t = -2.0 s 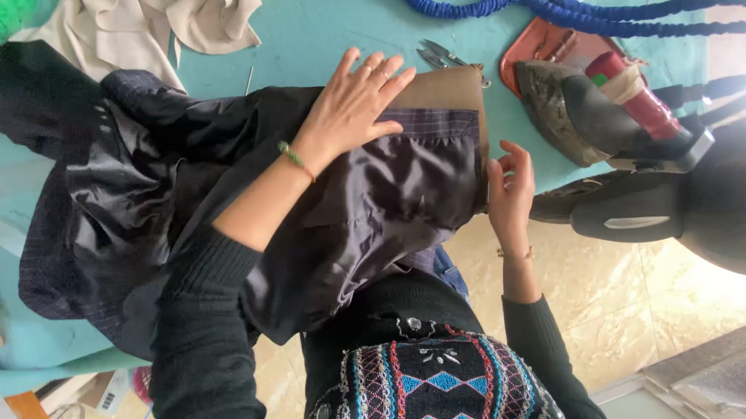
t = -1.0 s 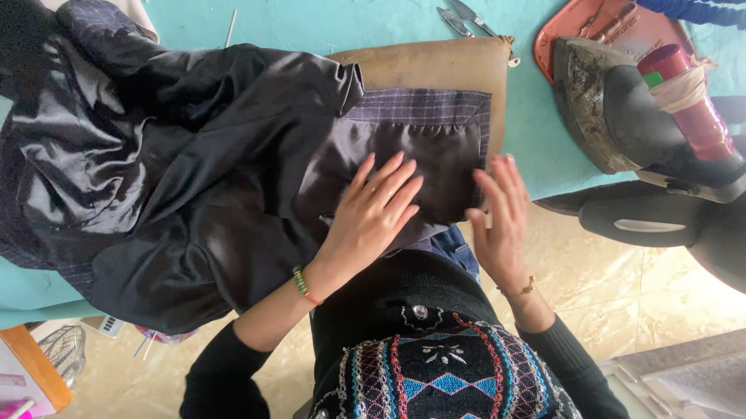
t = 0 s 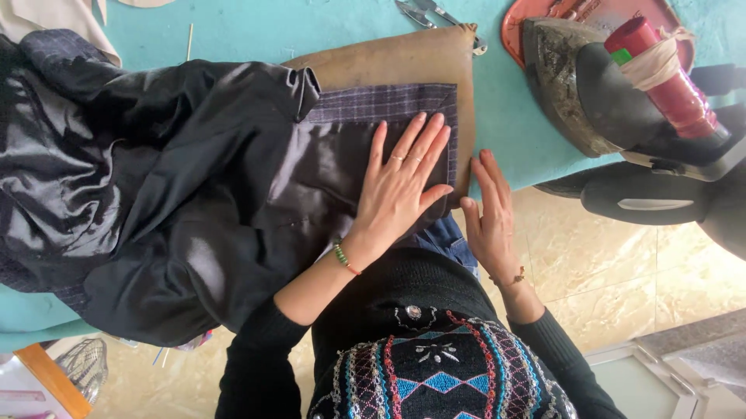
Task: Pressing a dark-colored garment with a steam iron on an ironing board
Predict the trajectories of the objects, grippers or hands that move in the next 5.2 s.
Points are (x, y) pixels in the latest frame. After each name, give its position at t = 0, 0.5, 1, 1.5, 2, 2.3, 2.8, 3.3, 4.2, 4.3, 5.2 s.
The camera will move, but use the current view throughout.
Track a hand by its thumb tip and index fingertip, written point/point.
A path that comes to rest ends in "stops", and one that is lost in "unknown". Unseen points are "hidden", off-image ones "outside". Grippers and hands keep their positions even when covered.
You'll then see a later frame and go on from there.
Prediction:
dark plaid jacket with satin lining: (216, 192) (223, 194) (225, 196) (227, 197) (223, 199) (218, 201) (218, 211) stops
left hand: (457, 186)/(450, 126) (440, 170)/(434, 127) (439, 165)/(421, 131) (427, 150)/(413, 130) (421, 130)/(411, 136) (418, 150)/(412, 150) (419, 155)/(407, 152) (405, 161)/(398, 159) (405, 159)/(405, 169) (406, 159)/(405, 169) (407, 155)/(409, 160)
right hand: (461, 197)/(473, 162) (446, 178)/(451, 138) (447, 174)/(450, 136) (451, 170)/(452, 137) (427, 136)/(445, 138) (431, 130)/(419, 136) (424, 140)/(419, 147) (424, 140)/(417, 149) (420, 157)/(425, 161) (419, 155)/(422, 165) (431, 138)/(416, 142)

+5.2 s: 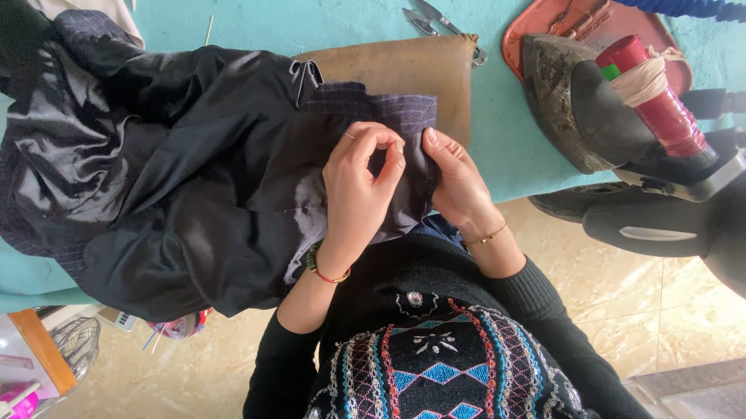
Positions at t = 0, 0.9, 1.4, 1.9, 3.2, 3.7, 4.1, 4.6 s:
dark plaid jacket with satin lining: (216, 180) (208, 171) (200, 179) (193, 177) (189, 178) (194, 176) stops
steam iron with red handle: (618, 111) (618, 111) (616, 106) (511, 136) (532, 143) (510, 179) (430, 117) (523, 132)
left hand: (395, 143)/(397, 148) (361, 177)/(335, 129) (367, 180)/(354, 149) (306, 100)/(262, 65) (273, 105)/(254, 74) stops
right hand: (426, 135)/(412, 139) (481, 175)/(489, 134) (611, 84)/(637, 50) (502, 147)/(529, 102) (512, 151)/(549, 116) (489, 192)/(513, 144) (391, 127)/(427, 91) (493, 136)/(531, 101)

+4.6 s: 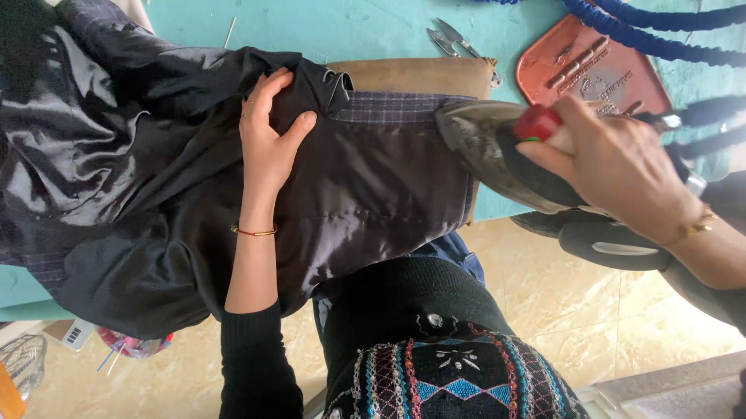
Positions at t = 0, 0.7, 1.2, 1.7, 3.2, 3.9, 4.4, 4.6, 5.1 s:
dark plaid jacket with satin lining: (221, 180) (220, 176) (223, 175) (218, 179) (133, 218) (142, 233) (203, 162) (215, 174) (232, 174)
steam iron with red handle: (542, 151) (572, 157) (628, 113) (620, 117) stops
left hand: (310, 114)/(292, 78) (308, 113)/(292, 78) (311, 110)/(293, 76) (366, 100)/(356, 66) (264, 200)/(267, 189) (180, 227)/(191, 203) outside (361, 114)/(355, 66) (389, 215)/(390, 171)
right hand: (526, 154)/(563, 124) (568, 139)/(615, 125) (635, 80)/(670, 77) (499, 205)/(502, 181) (394, 242)/(394, 221) (454, 287)/(459, 295) (511, 142)/(496, 139) (501, 191)/(492, 183) (427, 223)/(436, 182)

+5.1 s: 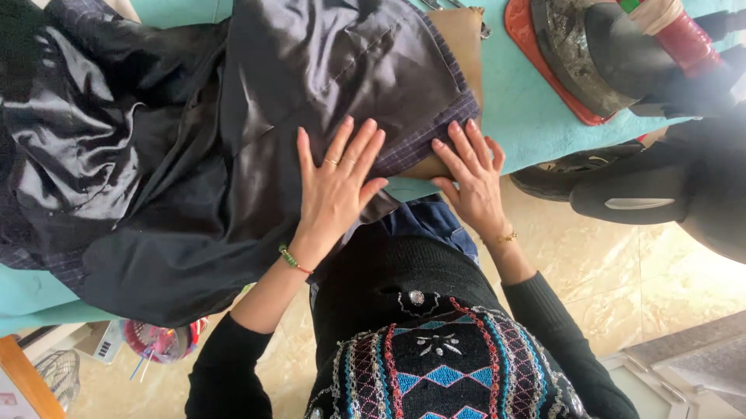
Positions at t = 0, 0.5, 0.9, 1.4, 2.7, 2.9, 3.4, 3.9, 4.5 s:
dark plaid jacket with satin lining: (227, 151) (230, 152) (231, 148) (234, 148) (214, 169) (216, 171) (239, 177) (249, 157) (249, 172)
left hand: (389, 179)/(384, 132) (419, 133)/(391, 107) (414, 125)/(398, 120) (399, 125)/(390, 119) (303, 220)/(301, 220) (302, 223)/(302, 224) (160, 241)/(162, 237) (91, 198)/(88, 208) (39, 211)/(46, 240)
right hand: (429, 183)/(434, 140) (438, 179)/(440, 142) (440, 178)/(441, 142) (441, 178)/(441, 142) (374, 196)/(369, 200) (383, 196)/(381, 205) (485, 165)/(487, 152) (402, 28)/(423, 25) (553, 119)/(557, 116)

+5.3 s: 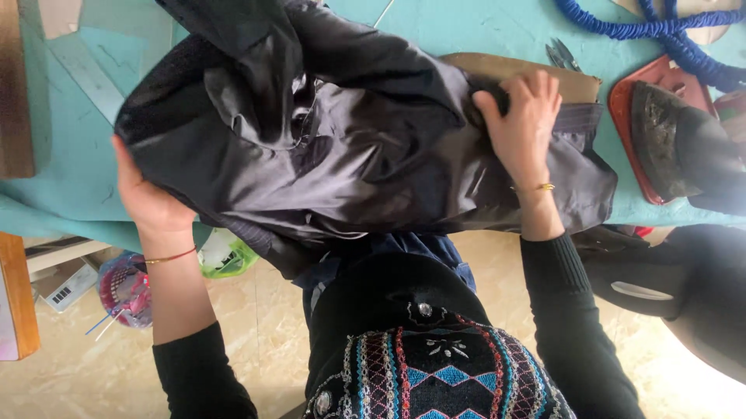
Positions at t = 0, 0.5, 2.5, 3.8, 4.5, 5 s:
dark plaid jacket with satin lining: (356, 145) (411, 120) (435, 122) (419, 126) (436, 121) (443, 127)
left hand: (118, 140)/(156, 106) (230, 53)/(261, 37) (446, 166)/(438, 141) (366, 142)/(358, 89) (369, 131)/(366, 82) (358, 154)/(364, 83)
right hand: (476, 92)/(503, 91) (600, 55)/(617, 64) (559, 41)/(573, 62) (503, 186)/(511, 150) (557, 222)/(567, 192) (722, 222)/outside

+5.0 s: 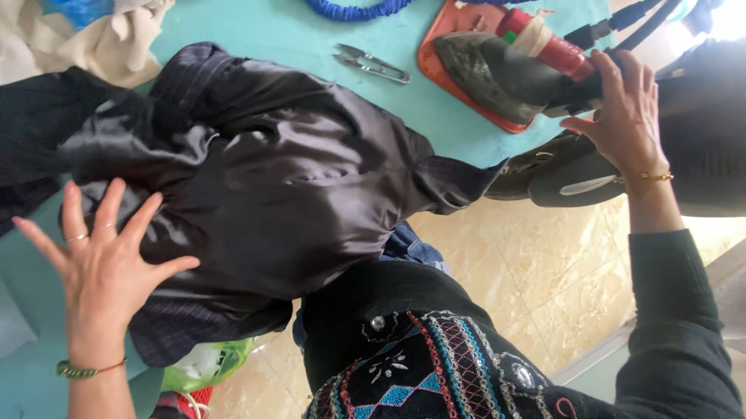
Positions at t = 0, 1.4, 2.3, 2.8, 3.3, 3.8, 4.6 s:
dark plaid jacket with satin lining: (268, 186) (185, 215) (191, 219) (196, 217) (236, 201) stops
steam iron with red handle: (519, 70) (263, 221) (316, 246) (325, 244) (399, 243) (389, 238) (365, 201)
left hand: (194, 263)/(156, 201) (157, 288)/(103, 221) (142, 290)/(66, 219) (170, 215)/(119, 218) (223, 254)/(216, 169) (280, 205)/(259, 183) (243, 188)/(246, 161)
right hand: (563, 127)/(594, 54) (202, 259)/(208, 221) (255, 281)/(261, 247) (272, 288)/(284, 254) (366, 268)/(379, 229) (359, 258)/(380, 233) (331, 218)/(352, 191)

